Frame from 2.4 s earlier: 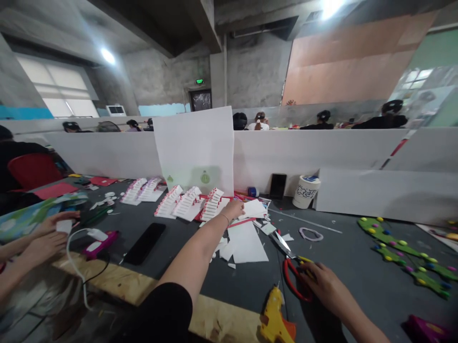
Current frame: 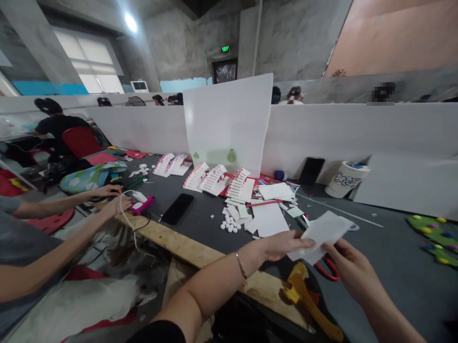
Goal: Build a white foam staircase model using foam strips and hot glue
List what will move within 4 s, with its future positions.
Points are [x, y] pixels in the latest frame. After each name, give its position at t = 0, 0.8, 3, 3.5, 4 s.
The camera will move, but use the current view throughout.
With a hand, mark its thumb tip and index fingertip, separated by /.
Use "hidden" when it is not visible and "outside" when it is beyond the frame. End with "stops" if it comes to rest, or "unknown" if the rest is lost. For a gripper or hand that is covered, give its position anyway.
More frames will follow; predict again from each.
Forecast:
white paper sheet: [321, 235] [327, 239] hidden [338, 206] [304, 203]
left hand: [319, 246]/[323, 249] [217, 230]/[224, 218] [268, 205]/[269, 208] [239, 233]/[236, 209] [254, 211]/[253, 207]
right hand: [318, 240]/[318, 238] [328, 241]/[334, 242] unknown

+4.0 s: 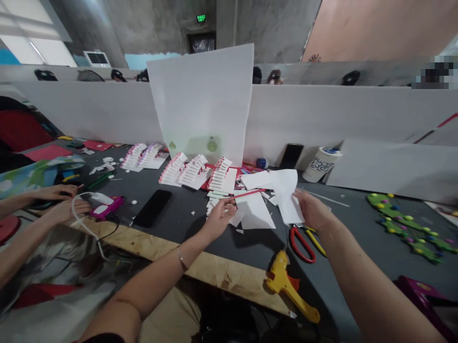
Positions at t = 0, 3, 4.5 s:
left hand: [236, 208]/[234, 201] [247, 238]/[247, 227] [190, 206]/[193, 199]

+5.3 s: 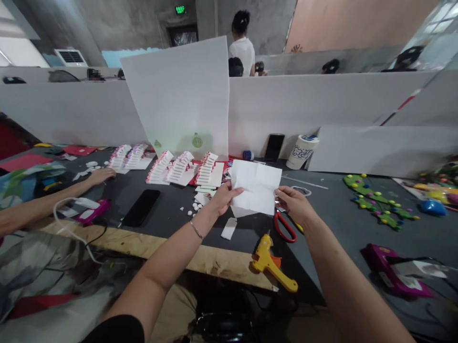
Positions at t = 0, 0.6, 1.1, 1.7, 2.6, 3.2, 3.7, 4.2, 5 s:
white paper sheet: [255, 188] [241, 198] [260, 211] [252, 230] [242, 223] [248, 237] [248, 237] [248, 237] [256, 223]
red and yellow scissors: [285, 221] [285, 221] [285, 221] [286, 219] [294, 211] [301, 211] [307, 212] [319, 209] [316, 219]
left hand: [246, 190]/[242, 184] [237, 194]/[235, 190] [260, 220]/[256, 222] [250, 230]/[244, 229] [239, 225]/[236, 228] [185, 211]/[193, 206] [211, 210]/[212, 211] [260, 199]/[260, 201] [250, 232]/[250, 224]
right hand: [272, 191]/[275, 192] [272, 197]/[275, 202] [266, 210]/[262, 214] [289, 221]/[294, 223] [289, 214]/[292, 207] unknown

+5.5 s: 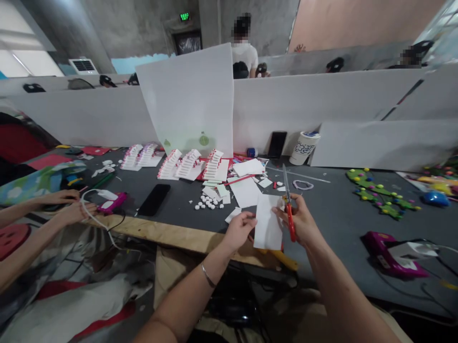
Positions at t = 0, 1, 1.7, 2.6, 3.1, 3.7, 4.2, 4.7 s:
white paper sheet: [268, 221] [254, 217] [294, 205] [295, 201] stops
red and yellow scissors: [289, 210] [275, 214] [300, 199] [303, 211] stops
white foam rectangle: [233, 215] [233, 215] [234, 216] [211, 215] stops
left hand: [260, 219]/[257, 218] [259, 220]/[257, 223] [245, 243]/[247, 234] [213, 214]/[216, 215] [217, 212]/[220, 208] [214, 211]/[216, 209] [193, 193]/[195, 196] [200, 193]/[202, 196]
right hand: [272, 209]/[285, 200] [260, 219]/[270, 208] [295, 201]/[296, 195] [301, 207]/[300, 202] [237, 201]/[231, 203] [225, 199]/[221, 195] [233, 195]/[228, 193] [285, 208]/[283, 199]

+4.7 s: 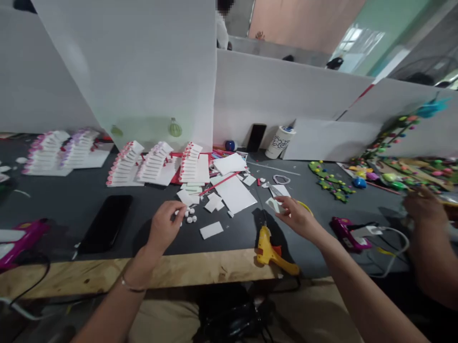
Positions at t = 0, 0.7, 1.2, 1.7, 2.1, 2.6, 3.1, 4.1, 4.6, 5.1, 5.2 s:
yellow hot glue gun: [270, 253] [270, 253] [268, 251] [285, 221] [273, 210] stops
greenish-white foam strip: hidden hidden hidden hidden hidden [210, 208] [210, 203] [244, 220] [252, 216] [232, 237] [233, 251]
white foam strip: hidden hidden hidden hidden hidden hidden hidden [245, 207] [254, 202] [236, 221] [236, 233]
left hand: [183, 209]/[185, 211] [197, 230]/[198, 233] [197, 204]/[185, 187] [196, 213]/[193, 193] [188, 205]/[189, 198] [199, 209]/[200, 194] [193, 199]/[188, 190] [205, 201]/[207, 185] [231, 235]/[236, 223] [225, 241]/[223, 241] [222, 251]/[221, 250]
right hand: [277, 211]/[273, 201] [248, 207]/[242, 200] [272, 268]/[269, 248] [288, 233]/[285, 219] [275, 219]/[273, 209] [224, 209]/[215, 205] [220, 208]/[216, 201] [241, 214]/[249, 219] [248, 210]/[247, 213] [239, 215]/[240, 227] [238, 217]/[237, 228]

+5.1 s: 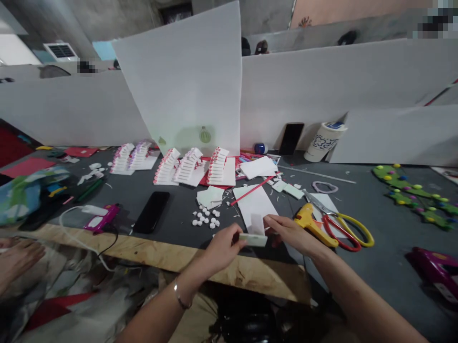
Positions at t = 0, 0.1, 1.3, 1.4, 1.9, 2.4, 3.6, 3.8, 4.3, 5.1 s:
greenish-white foam strip: [253, 240] [252, 254] [232, 234] [229, 231] [233, 235] [234, 234] [243, 234] stops
white foam strip: [258, 225] [257, 237] [232, 215] [232, 213] [251, 240] [253, 241] [250, 250] [248, 246] [248, 245] [271, 239]
left hand: [245, 243]/[243, 242] [242, 252]/[241, 251] [221, 237]/[227, 227] [219, 237]/[224, 227] [220, 238]/[228, 232] [227, 240]/[230, 229] [250, 250]/[245, 232] [255, 260]/[246, 228] [250, 254]/[243, 225] [212, 225]/[211, 216]
right hand: [261, 219]/[262, 232] [260, 221]/[260, 233] [234, 221]/[234, 214] [235, 219]/[234, 208] [260, 245]/[247, 236] [264, 247]/[255, 239] [262, 254]/[255, 252] [260, 249]/[252, 243] [264, 249]/[257, 239] [284, 245]/[281, 241]

